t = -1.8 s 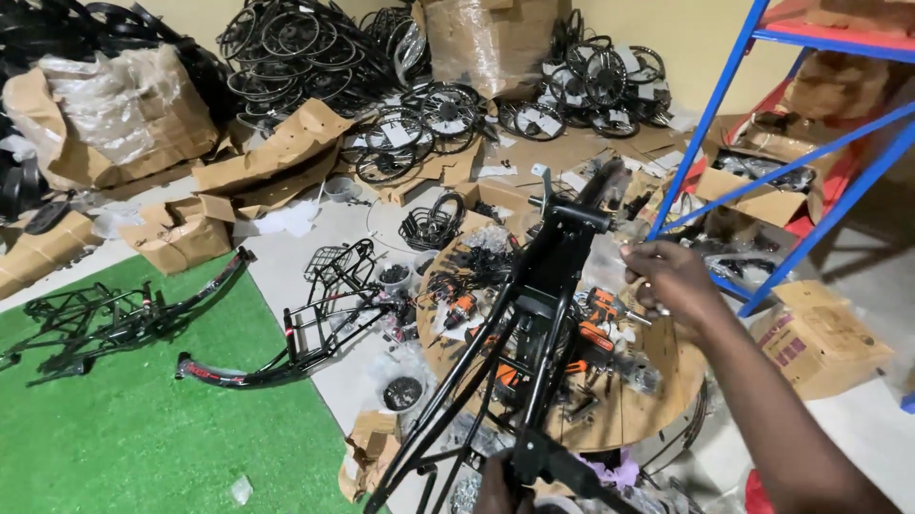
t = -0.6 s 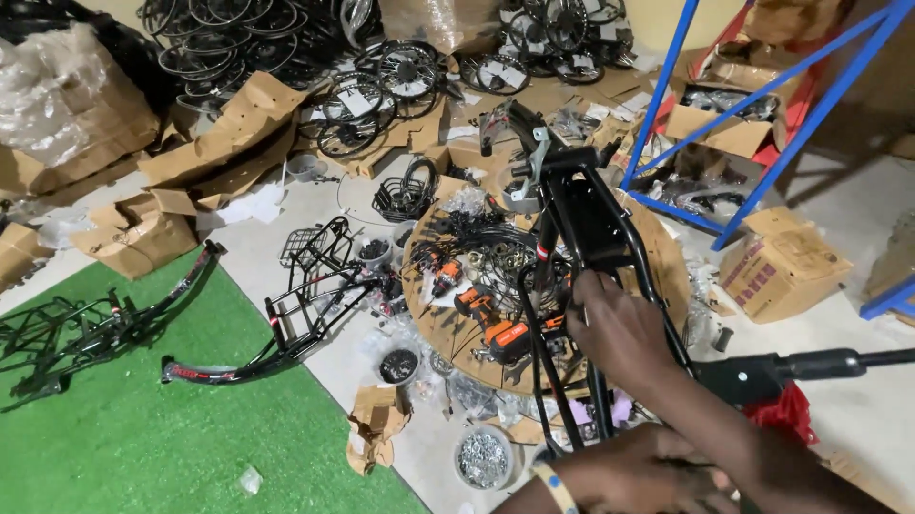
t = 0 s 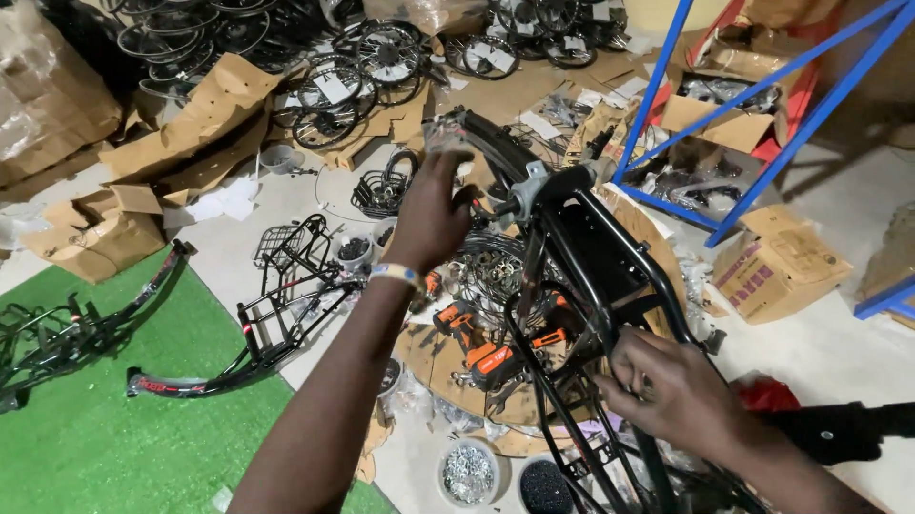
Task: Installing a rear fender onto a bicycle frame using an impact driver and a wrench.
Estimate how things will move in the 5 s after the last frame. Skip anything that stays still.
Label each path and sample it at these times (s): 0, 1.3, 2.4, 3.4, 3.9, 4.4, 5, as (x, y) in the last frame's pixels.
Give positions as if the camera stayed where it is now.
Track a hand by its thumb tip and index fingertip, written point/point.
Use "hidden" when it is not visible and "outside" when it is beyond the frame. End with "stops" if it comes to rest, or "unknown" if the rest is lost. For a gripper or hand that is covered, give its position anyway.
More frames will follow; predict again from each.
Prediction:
black bicycle frame: (579, 236) (588, 197) (581, 201) (583, 198) (585, 198) (577, 186) (577, 186)
silver threaded cup: (640, 383) (556, 267) (554, 222) (556, 216) (558, 220) (558, 218) hidden
black bottom bracket spindle: (505, 208) (505, 208) (529, 194) (527, 182) (531, 187) (535, 191) (529, 161)
left hand: (463, 207)/(475, 166) (478, 179)/(453, 176) (475, 183)/(453, 176) (472, 181)/(450, 181) (475, 179)/(453, 177) (532, 217)/(529, 209) (544, 198)/(551, 188)
right hand: (602, 383)/(626, 383) (548, 278)/(537, 272) (569, 221)/(534, 226) (570, 206)/(545, 218) (552, 206)/(543, 230) (569, 188)/(565, 218) (573, 213)/(553, 241)

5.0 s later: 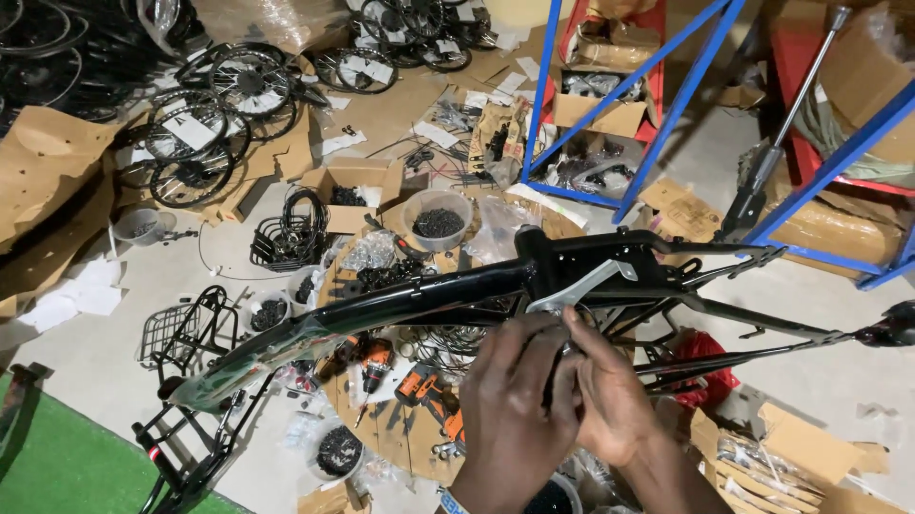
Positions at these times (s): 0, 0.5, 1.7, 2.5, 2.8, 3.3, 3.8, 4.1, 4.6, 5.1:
silver threaded cup: hidden hidden (556, 334) (564, 338) (564, 338) (557, 326) (560, 332) (559, 334) (562, 354) (541, 371)
black bottom bracket spindle: (568, 348) (559, 345) (562, 357) (567, 357) (564, 353) (563, 359) (568, 353) (567, 357) (564, 372) (561, 329)
left hand: (565, 350)/(564, 328) (563, 350)/(554, 329) (537, 336)/(558, 354) (566, 320)/(557, 369) (572, 313)/(564, 369) (579, 322)/(557, 366) (558, 333)/(575, 369) (579, 321)/(574, 352) (564, 331)/(576, 346) (559, 381)/(536, 384)
right hand: (569, 318)/(553, 352) (552, 310)/(523, 325) (569, 324)/(539, 342) (583, 322)/(554, 365) (583, 323)/(562, 378) (585, 331)/(551, 382) (583, 328)/(571, 380) (587, 332)/(548, 384) (574, 350)/(549, 388) (560, 332)/(572, 336)

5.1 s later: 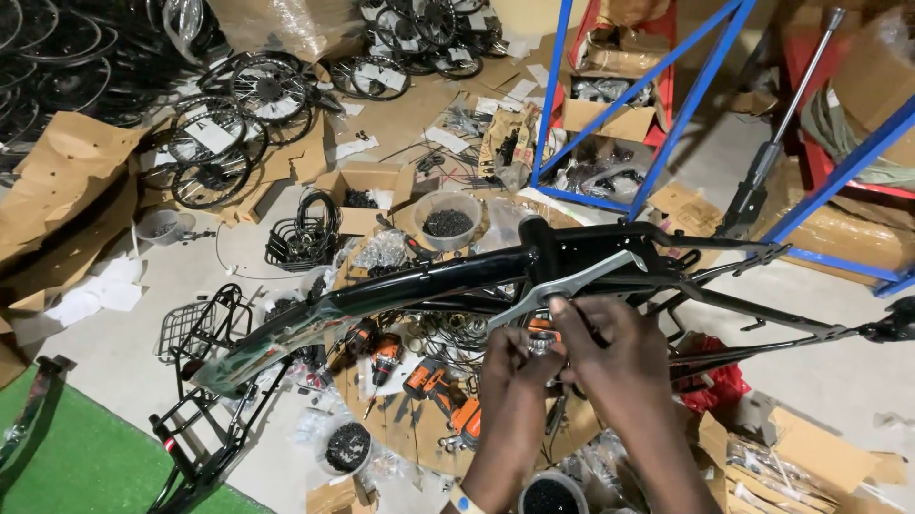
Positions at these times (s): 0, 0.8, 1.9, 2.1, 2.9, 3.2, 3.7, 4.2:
silver threaded cup: (540, 343) (462, 300) (490, 192) stops
left hand: (558, 352)/(536, 355) (503, 277)/(500, 276) (528, 204)/(521, 203) (530, 205)/(522, 202) (526, 206)/(523, 204) (523, 209)/(523, 205) (517, 204)/(521, 198) (515, 202)/(521, 197)
right hand: (559, 308)/(572, 314) (553, 290)/(539, 314) (552, 289)/(535, 307) (556, 288)/(529, 308) (550, 294)/(542, 305) (542, 295)/(542, 305) (525, 297)/(561, 305) (535, 298)/(545, 311)

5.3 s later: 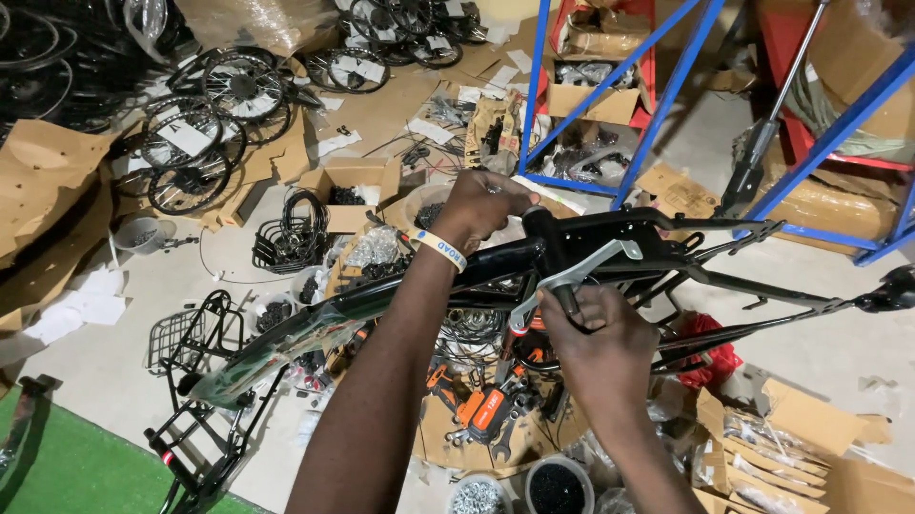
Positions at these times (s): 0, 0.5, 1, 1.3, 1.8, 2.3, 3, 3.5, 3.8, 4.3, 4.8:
left hand: (525, 200)/(529, 193) (523, 198)/(527, 192) (528, 199)/(530, 194) (525, 198)/(529, 193) (527, 198)/(531, 192) (525, 194)/(526, 192) (529, 201)/(532, 197) (527, 195)/(528, 192) (523, 174)/(519, 177) (526, 195)/(527, 199) (532, 197)/(532, 198)
right hand: (538, 296)/(575, 304) (578, 274)/(538, 308) (549, 295)/(571, 308) (550, 290)/(565, 300) (547, 293)/(556, 310) (566, 286)/(562, 314) (565, 289)/(553, 305) (577, 281)/(548, 304) (572, 283)/(546, 304) (553, 290)/(561, 304) (577, 276)/(535, 302)

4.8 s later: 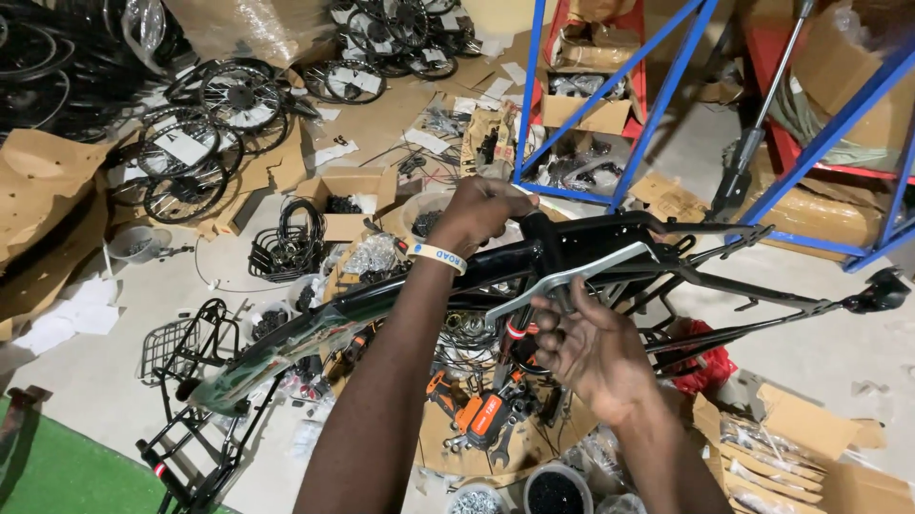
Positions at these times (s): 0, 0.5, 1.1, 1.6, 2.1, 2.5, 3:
silver metal bracket: (566, 277) (570, 274) (569, 281) (568, 276) (580, 281) (582, 276) (599, 338)
silver threaded cup: hidden hidden hidden hidden (501, 259) (514, 315) (527, 374)
black bottom bracket spindle: (562, 300) (558, 298) (567, 301) (567, 299) (569, 306) (573, 303) (582, 338)
left hand: (530, 199)/(530, 200) (522, 203)/(528, 197) (535, 201)/(524, 212) (529, 192)/(528, 197) (534, 218)/(528, 222) (545, 304)/(551, 284) (569, 355)/(575, 347)
right hand: (575, 273)/(534, 300) (569, 278)/(542, 300) (582, 285)/(542, 306) (584, 282)/(547, 297) (582, 293)/(550, 300) (587, 288)/(564, 300) (606, 345)/(580, 361)

